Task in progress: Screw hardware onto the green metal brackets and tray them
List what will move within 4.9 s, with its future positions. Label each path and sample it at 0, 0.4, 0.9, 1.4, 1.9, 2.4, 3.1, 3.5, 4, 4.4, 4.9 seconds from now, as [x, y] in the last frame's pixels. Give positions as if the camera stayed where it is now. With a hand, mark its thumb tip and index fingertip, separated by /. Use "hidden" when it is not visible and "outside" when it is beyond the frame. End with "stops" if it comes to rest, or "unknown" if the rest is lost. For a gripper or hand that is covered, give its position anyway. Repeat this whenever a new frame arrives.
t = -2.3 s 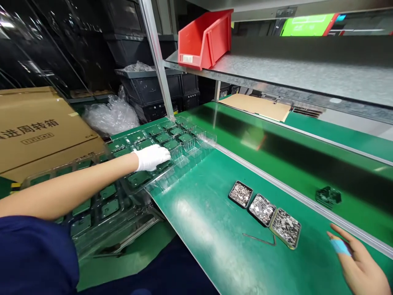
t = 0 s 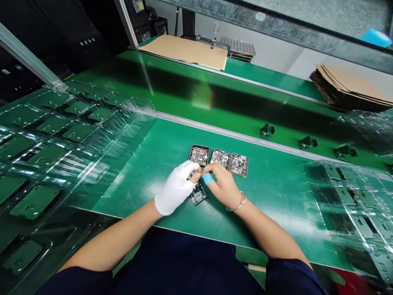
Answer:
black L-shaped hex key: [227, 183] [227, 183] [227, 183] [227, 183] [227, 183] [227, 183] [227, 183] [227, 183] [227, 183] [221, 183] [216, 183]
left hand: [198, 174]/[198, 174] [198, 202]/[200, 179] [200, 199]/[202, 183] [202, 201]/[204, 185] [204, 187]/[206, 183] [199, 190]/[199, 176] [197, 195]/[199, 178] [200, 197]/[203, 182] [197, 186]/[198, 189] [199, 185]/[200, 175] [193, 196]/[196, 178]
right hand: [207, 174]/[205, 176] [215, 184]/[214, 187] [206, 193]/[203, 195] [208, 190]/[206, 192] [211, 189]/[208, 191] [227, 162]/[220, 163] [209, 185]/[208, 188] [208, 187]/[205, 187] [207, 192]/[200, 190] [214, 185]/[209, 185] [223, 187]/[216, 186]

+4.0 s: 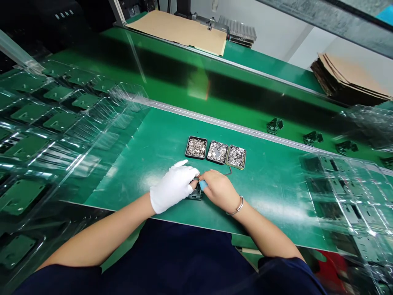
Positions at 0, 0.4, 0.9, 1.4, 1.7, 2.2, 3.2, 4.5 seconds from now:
green metal bracket: [195, 190] [199, 187] [196, 180] [196, 181] [197, 180] [203, 176] [208, 182] [201, 181]
black L-shaped hex key: [228, 173] [221, 174] [215, 174] [208, 175] [208, 179] hidden hidden [223, 174]
left hand: [194, 178]/[196, 181] [197, 177]/[198, 167] [191, 187]/[194, 170] [191, 187]/[193, 171] [191, 188]/[193, 171] [197, 194]/[194, 166] [214, 180]/[207, 187] [200, 173]/[204, 170]
right hand: [205, 183]/[198, 182] [212, 177]/[207, 176] [221, 179]/[214, 178] [217, 183]/[207, 182] [215, 187]/[208, 187] [205, 186]/[205, 184] [224, 183]/[215, 183] [206, 174]/[204, 175]

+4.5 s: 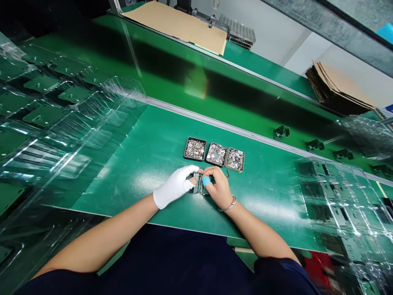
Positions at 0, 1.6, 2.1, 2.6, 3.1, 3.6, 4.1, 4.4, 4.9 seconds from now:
green metal bracket: [200, 185] [255, 119] [262, 124] stops
green metal bracket: hidden outside outside outside [198, 187] [193, 190] stops
left hand: [199, 176]/[203, 173] [78, 155]/[87, 153] unknown
right hand: [205, 177]/[203, 179] [260, 104]/[252, 115] unknown

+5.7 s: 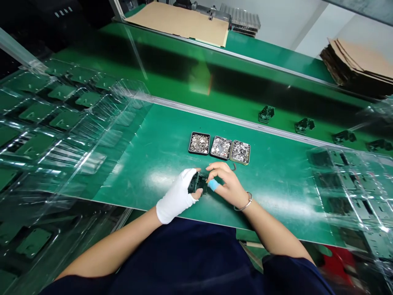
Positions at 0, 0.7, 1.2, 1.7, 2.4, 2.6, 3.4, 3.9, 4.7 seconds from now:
green metal bracket: [198, 183] [200, 186] [202, 180] [204, 179] [203, 179] [202, 174] [202, 175] [201, 181] [200, 180]
left hand: [201, 187]/[201, 171] [205, 190]/[208, 175] [203, 179]/[210, 167] [206, 175]/[212, 171] [205, 181]/[206, 166] [201, 179]/[201, 162] [201, 181]/[202, 163] [202, 182]/[204, 171] [202, 185]/[203, 171]
right hand: [211, 179]/[209, 182] [211, 180]/[209, 182] [213, 177]/[211, 179] [214, 178]/[212, 179] [220, 160]/[216, 159] [227, 149]/[219, 149] [216, 162]/[215, 164] [214, 179]/[207, 178] [216, 178]/[209, 177]

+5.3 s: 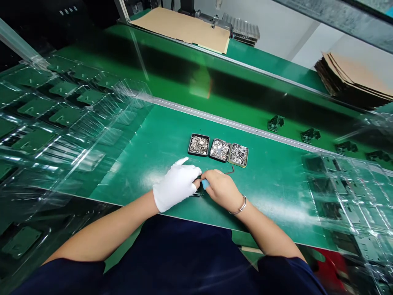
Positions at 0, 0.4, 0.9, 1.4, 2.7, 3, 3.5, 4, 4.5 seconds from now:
green metal bracket: [198, 188] [197, 179] [194, 178] [196, 178] [200, 177] [200, 177] [202, 179] stops
black L-shaped hex key: [229, 172] [229, 172] [212, 173] [207, 176] [228, 170] stops
left hand: [196, 177]/[196, 181] [198, 176]/[199, 163] [187, 183]/[192, 164] [189, 185]/[193, 168] [201, 184]/[202, 165] [200, 187]/[203, 166] [212, 177]/[206, 186] [200, 176]/[195, 181] [201, 171]/[204, 168]
right hand: [211, 184]/[201, 180] [213, 176]/[208, 174] [222, 177]/[214, 175] [215, 182]/[208, 180] [242, 154]/[234, 150] [242, 154]/[237, 151] [210, 179]/[206, 179] [207, 177]/[205, 179] [207, 170]/[204, 171]

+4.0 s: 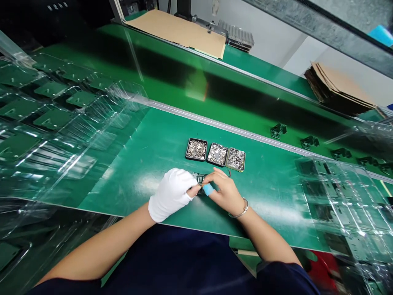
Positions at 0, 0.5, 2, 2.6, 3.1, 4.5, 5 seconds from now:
green metal bracket: [199, 184] [200, 186] [202, 181] [200, 183] [203, 183] [249, 119] [249, 119]
left hand: [199, 183]/[194, 188] [199, 177]/[202, 174] [198, 177]/[202, 171] [200, 176]/[204, 173] [200, 174]/[202, 168] [122, 154]/[129, 155] outside
right hand: [206, 184]/[204, 186] [205, 176]/[203, 177] [209, 175]/[207, 178] [206, 177]/[203, 178] [206, 177]/[204, 173] unknown

